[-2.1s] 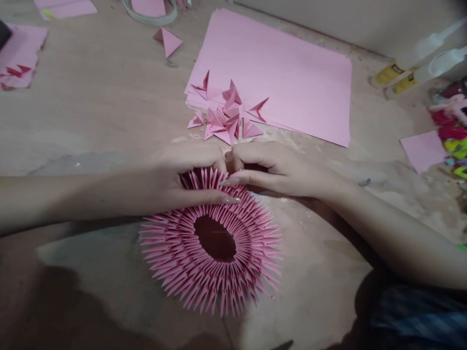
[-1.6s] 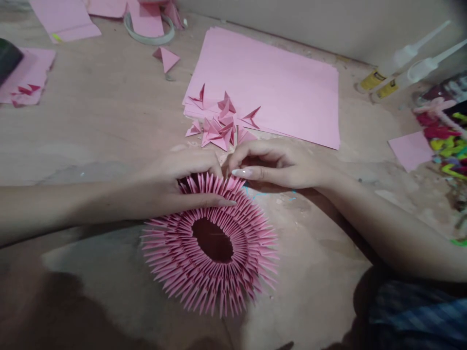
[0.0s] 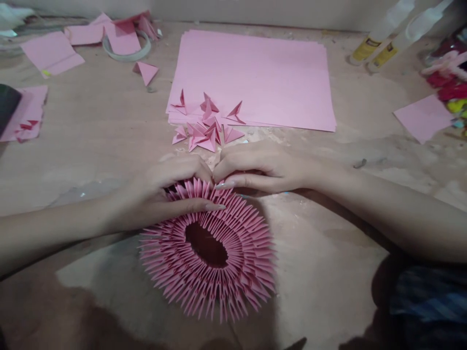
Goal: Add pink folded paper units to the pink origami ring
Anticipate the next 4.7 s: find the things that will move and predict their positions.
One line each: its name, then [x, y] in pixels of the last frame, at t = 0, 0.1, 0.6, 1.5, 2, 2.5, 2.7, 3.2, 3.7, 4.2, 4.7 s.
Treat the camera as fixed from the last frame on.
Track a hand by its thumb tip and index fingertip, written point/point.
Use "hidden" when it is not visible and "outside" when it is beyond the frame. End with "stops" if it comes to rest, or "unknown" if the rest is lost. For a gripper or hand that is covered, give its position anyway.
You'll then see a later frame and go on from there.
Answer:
pink origami ring: [207, 247] [207, 246] [208, 244] [228, 234] [222, 236] [221, 237] [220, 234] [214, 234] [216, 246] stops
pink folded paper unit: hidden hidden hidden hidden hidden hidden hidden [204, 129] [220, 140] [227, 140] [229, 150]
left hand: [223, 203]/[208, 194] [224, 202]/[210, 195] [168, 222]/[195, 172] [226, 285]/[230, 211] unknown
right hand: [217, 184]/[218, 192] [217, 183]/[222, 192] [254, 212]/[224, 171] [250, 296]/[257, 170] [243, 292]/[242, 175] [245, 288]/[234, 176] [241, 281]/[230, 175] [269, 304]/[230, 152] [220, 160]/[225, 156] [232, 144]/[227, 146] [224, 154]/[229, 149]

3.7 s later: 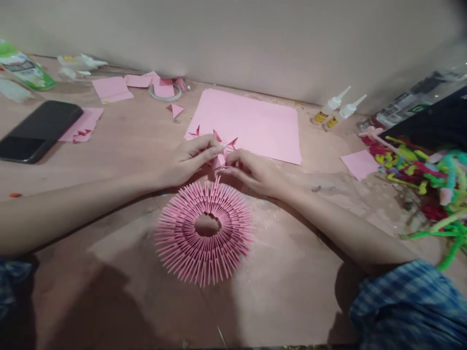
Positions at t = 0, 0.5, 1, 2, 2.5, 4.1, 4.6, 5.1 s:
pink origami ring: [205, 229] [205, 229] [205, 229] [205, 229] [205, 229] [205, 229] [205, 229] [209, 241]
pink folded paper unit: [220, 159] [225, 160] [225, 166] [225, 157] [222, 164] [205, 152] [218, 168] [227, 180]
left hand: [230, 147]/[214, 163] [220, 157]/[225, 149] unknown
right hand: [218, 172]/[222, 171] [228, 162]/[224, 164] [222, 167]/[226, 166] [218, 157]/[230, 167] [216, 168]/[226, 179] [191, 146]/[193, 168] [197, 162]/[211, 167] [219, 167]/[225, 177]

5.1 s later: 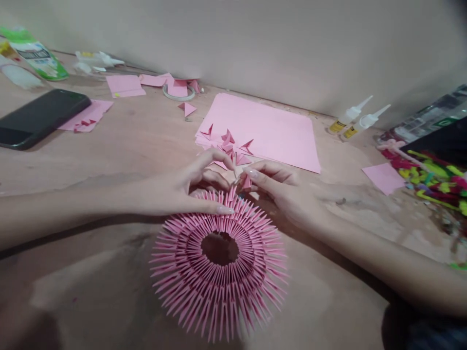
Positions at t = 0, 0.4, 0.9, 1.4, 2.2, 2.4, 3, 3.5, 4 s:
pink folded paper unit: [246, 182] [240, 188] [239, 191] [241, 187] stops
left hand: [238, 203]/[233, 187] [228, 206]/[231, 206] unknown
right hand: [239, 165]/[243, 179] [233, 176]/[241, 182] [229, 187]/[244, 185] [235, 175]/[244, 181] [227, 185]/[245, 183] stops

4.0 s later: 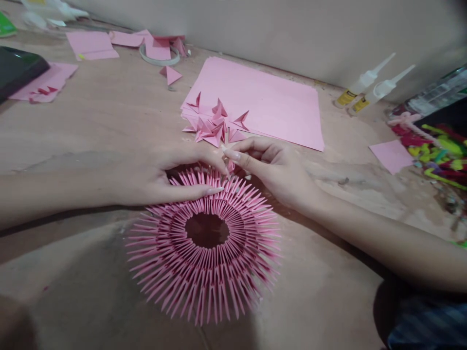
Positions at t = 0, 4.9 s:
pink folded paper unit: [231, 164] [217, 135]
right hand: [213, 156]/[228, 159] [201, 135]/[205, 120]

